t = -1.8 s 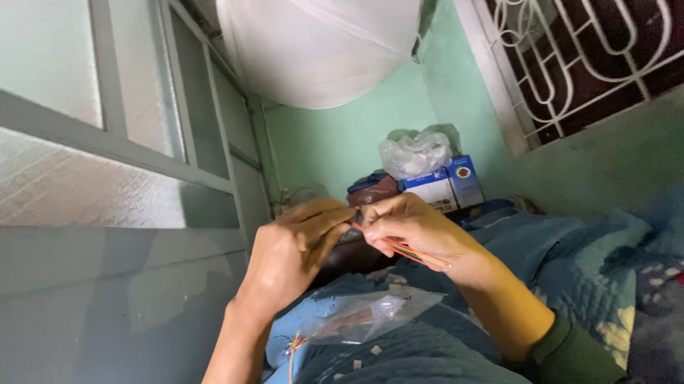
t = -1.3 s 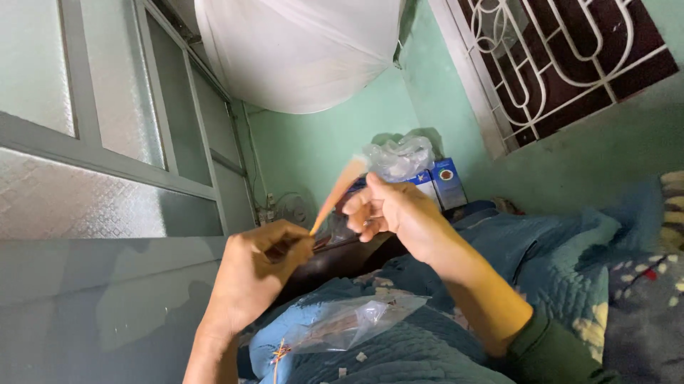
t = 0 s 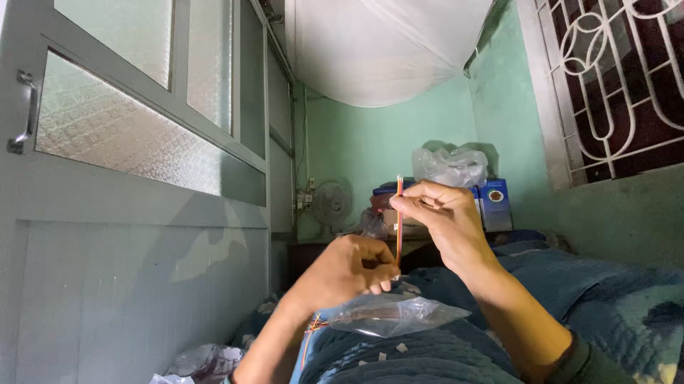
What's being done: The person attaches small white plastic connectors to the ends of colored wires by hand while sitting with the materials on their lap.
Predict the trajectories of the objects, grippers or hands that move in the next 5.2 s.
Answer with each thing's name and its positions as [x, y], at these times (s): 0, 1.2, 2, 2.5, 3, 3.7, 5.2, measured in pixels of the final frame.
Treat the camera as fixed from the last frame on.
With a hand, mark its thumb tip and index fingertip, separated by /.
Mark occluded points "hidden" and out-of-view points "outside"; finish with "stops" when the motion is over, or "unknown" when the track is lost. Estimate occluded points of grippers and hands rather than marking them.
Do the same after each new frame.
red, orange and yellow wire bundle: [400, 227] [419, 262] [437, 253] [449, 256] [448, 247] [441, 254] [413, 239]
small white plastic connector: [383, 356] [383, 356] [383, 356] [383, 356] [383, 356] hidden [363, 212]
left hand: [390, 272]/[391, 281] [398, 213]/[394, 212] [397, 197]/[393, 207] [382, 237]/[374, 254] [358, 300]/[379, 298] [395, 349]/[410, 354] [353, 208]/[362, 204]
right hand: [392, 204]/[398, 207] [393, 234]/[401, 241] [393, 210]/[396, 210] [419, 214]/[414, 219] [418, 218]/[415, 220] [403, 223]/[402, 231] [376, 223]/[377, 228]

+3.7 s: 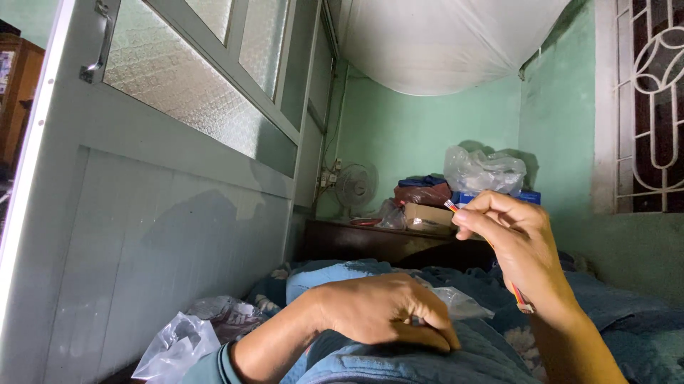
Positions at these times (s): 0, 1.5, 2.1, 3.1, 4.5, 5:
red, orange and yellow wire bundle: [499, 256] [472, 234] [473, 236] [466, 239] [464, 238] [459, 241]
left hand: [439, 343]/[453, 351] [407, 192]/[416, 189] [406, 197]/[415, 194] [408, 208]/[416, 199] [408, 198]/[414, 196] [409, 194]/[414, 207]
right hand: [462, 216]/[458, 224] [434, 210]/[433, 216] [430, 216]/[433, 223] [427, 214]/[429, 226] [426, 207]/[421, 215] [420, 213]/[417, 213]

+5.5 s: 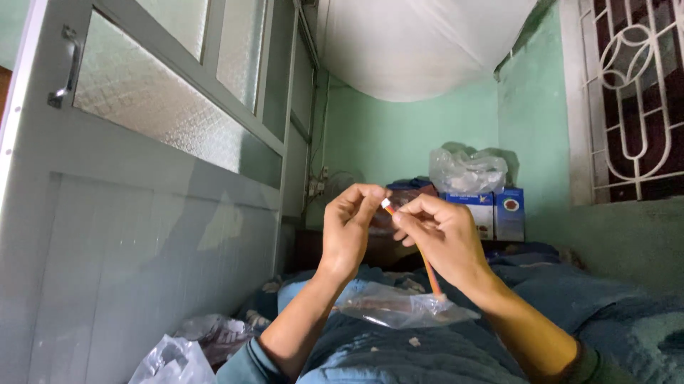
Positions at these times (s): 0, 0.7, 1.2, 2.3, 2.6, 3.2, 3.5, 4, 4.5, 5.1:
red, orange and yellow wire bundle: [423, 254] [404, 254] [316, 281] hidden hidden hidden hidden hidden hidden hidden
red, orange and yellow wire bundle: hidden hidden hidden [406, 196] [397, 194] [425, 203] [428, 225] [433, 256] [449, 251] [464, 250]
left hand: [379, 190]/[387, 194] [404, 216]/[400, 194] [345, 240]/[344, 243] [407, 233]/[407, 241] [423, 206]/[427, 217] [423, 244]/[420, 240] [428, 273]/[423, 268] [420, 218]/[415, 206] [420, 198]/[423, 203] [431, 360]/[444, 363]
right hand: [394, 219]/[393, 221] [428, 290]/[427, 297] [429, 301]/[414, 310] [439, 200]/[443, 200] [432, 213]/[436, 221] [416, 229]/[416, 232] [424, 218]/[425, 220] [417, 228]/[424, 240] [414, 212]/[413, 217] [429, 221]/[426, 227]

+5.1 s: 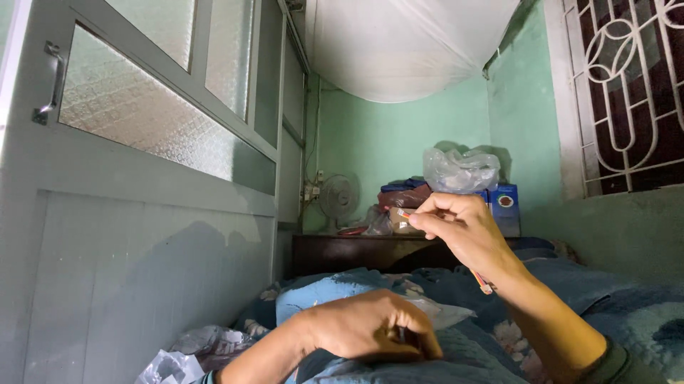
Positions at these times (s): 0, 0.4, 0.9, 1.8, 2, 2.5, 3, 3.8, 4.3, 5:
left hand: [420, 358]/[434, 361] [408, 348]/[415, 353] [395, 347]/[402, 352] [391, 205]/[396, 203] [390, 203]/[394, 202] [387, 197]/[397, 199] [389, 200]/[400, 200] [396, 216]/[400, 205] [394, 212]/[402, 204] [395, 207]/[402, 199]

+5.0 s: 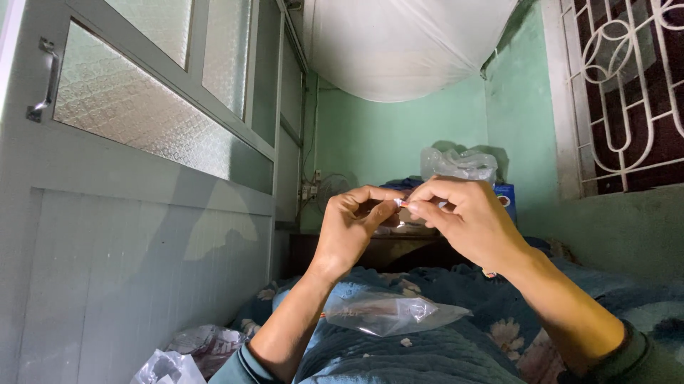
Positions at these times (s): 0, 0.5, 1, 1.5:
red, orange and yellow wire bundle: [451, 235] [445, 236] [441, 236] [388, 230]
left hand: [396, 205]/[404, 197] [392, 201]/[398, 198] [389, 195]/[398, 201] [344, 203]/[352, 209]
right hand: [414, 209]/[414, 219] [410, 206]/[408, 215] [404, 209]/[402, 213] [412, 223]/[408, 227]

